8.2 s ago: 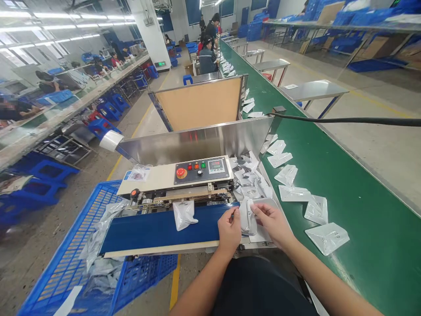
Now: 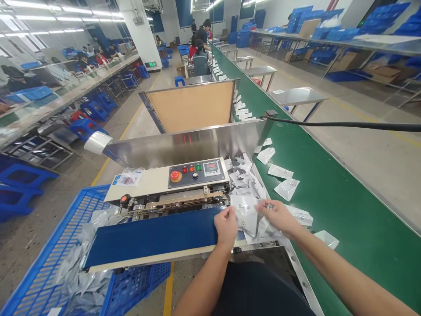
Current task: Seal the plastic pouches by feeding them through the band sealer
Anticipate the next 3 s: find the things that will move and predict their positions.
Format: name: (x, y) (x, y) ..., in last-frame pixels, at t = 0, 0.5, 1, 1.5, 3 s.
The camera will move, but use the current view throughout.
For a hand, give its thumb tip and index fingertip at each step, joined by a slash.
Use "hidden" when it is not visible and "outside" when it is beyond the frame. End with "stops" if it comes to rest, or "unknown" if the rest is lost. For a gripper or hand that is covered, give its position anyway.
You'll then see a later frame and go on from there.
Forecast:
white plastic pouch: (271, 228) (259, 220) (268, 228) (273, 231) (242, 214)
white plastic pouch: (263, 226) (247, 216) (239, 215) (244, 213) (146, 225)
white plastic pouch: (245, 213) (219, 211) (187, 219) (187, 219) hidden
left hand: (238, 206)/(239, 210) (209, 208)/(207, 207) (233, 213)/(239, 213) (234, 205)/(236, 217) (233, 203)/(232, 215)
right hand: (252, 206)/(259, 213) (232, 197)/(239, 200) (249, 197)/(248, 201) (249, 203)/(254, 208) (252, 203)/(253, 208)

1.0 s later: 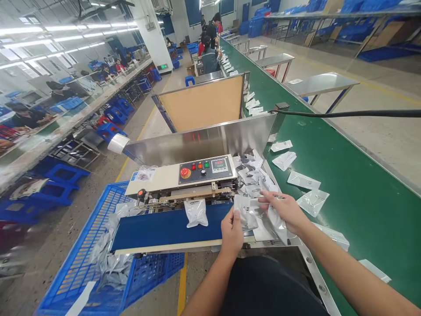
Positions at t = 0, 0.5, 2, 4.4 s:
white plastic pouch: (278, 225) (284, 229) (251, 211) hidden
white plastic pouch: (246, 211) (252, 209) (160, 217) hidden
left hand: (240, 209)/(247, 209) (242, 201)/(244, 213) (241, 199)/(240, 211) (220, 223)/(219, 221)
right hand: (257, 193)/(257, 198) (258, 200)/(264, 205) (261, 200)/(262, 205) unknown

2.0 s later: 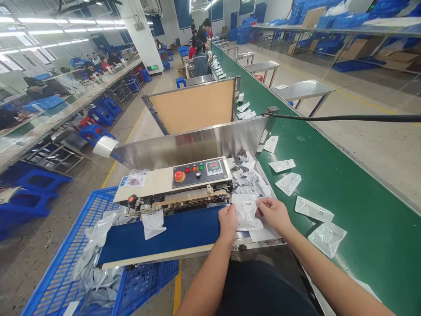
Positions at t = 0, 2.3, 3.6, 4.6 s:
white plastic pouch: hidden hidden (245, 232) (260, 239)
white plastic pouch: (367, 290) hidden (240, 228) (253, 233)
white plastic pouch: (327, 238) hidden (245, 213) (250, 220)
white plastic pouch: (314, 210) hidden (220, 217) (157, 224)
left hand: (236, 201)/(236, 213) (217, 226)/(215, 224) (208, 206)/(212, 210) (242, 207)/(248, 216)

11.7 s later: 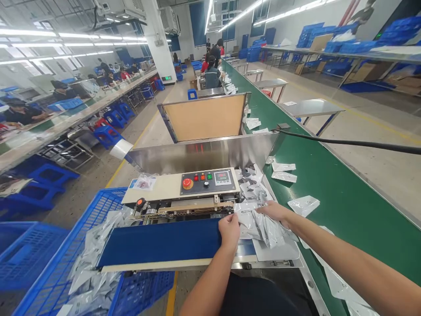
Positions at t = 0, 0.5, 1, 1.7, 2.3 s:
white plastic pouch: (275, 231) (264, 243) (271, 255) (257, 235) (245, 226)
white plastic pouch: (264, 227) (254, 232) (251, 235) (234, 219) (195, 226)
white plastic pouch: (247, 219) (215, 224) stops
left hand: (238, 211)/(241, 219) (220, 225)/(218, 220) (243, 222)/(250, 227) (227, 212)/(232, 222) (242, 222)/(246, 218)
right hand: (253, 212)/(256, 212) (245, 211)/(248, 214) (254, 224)/(256, 227) (245, 211)/(249, 215) (254, 212)/(253, 213)

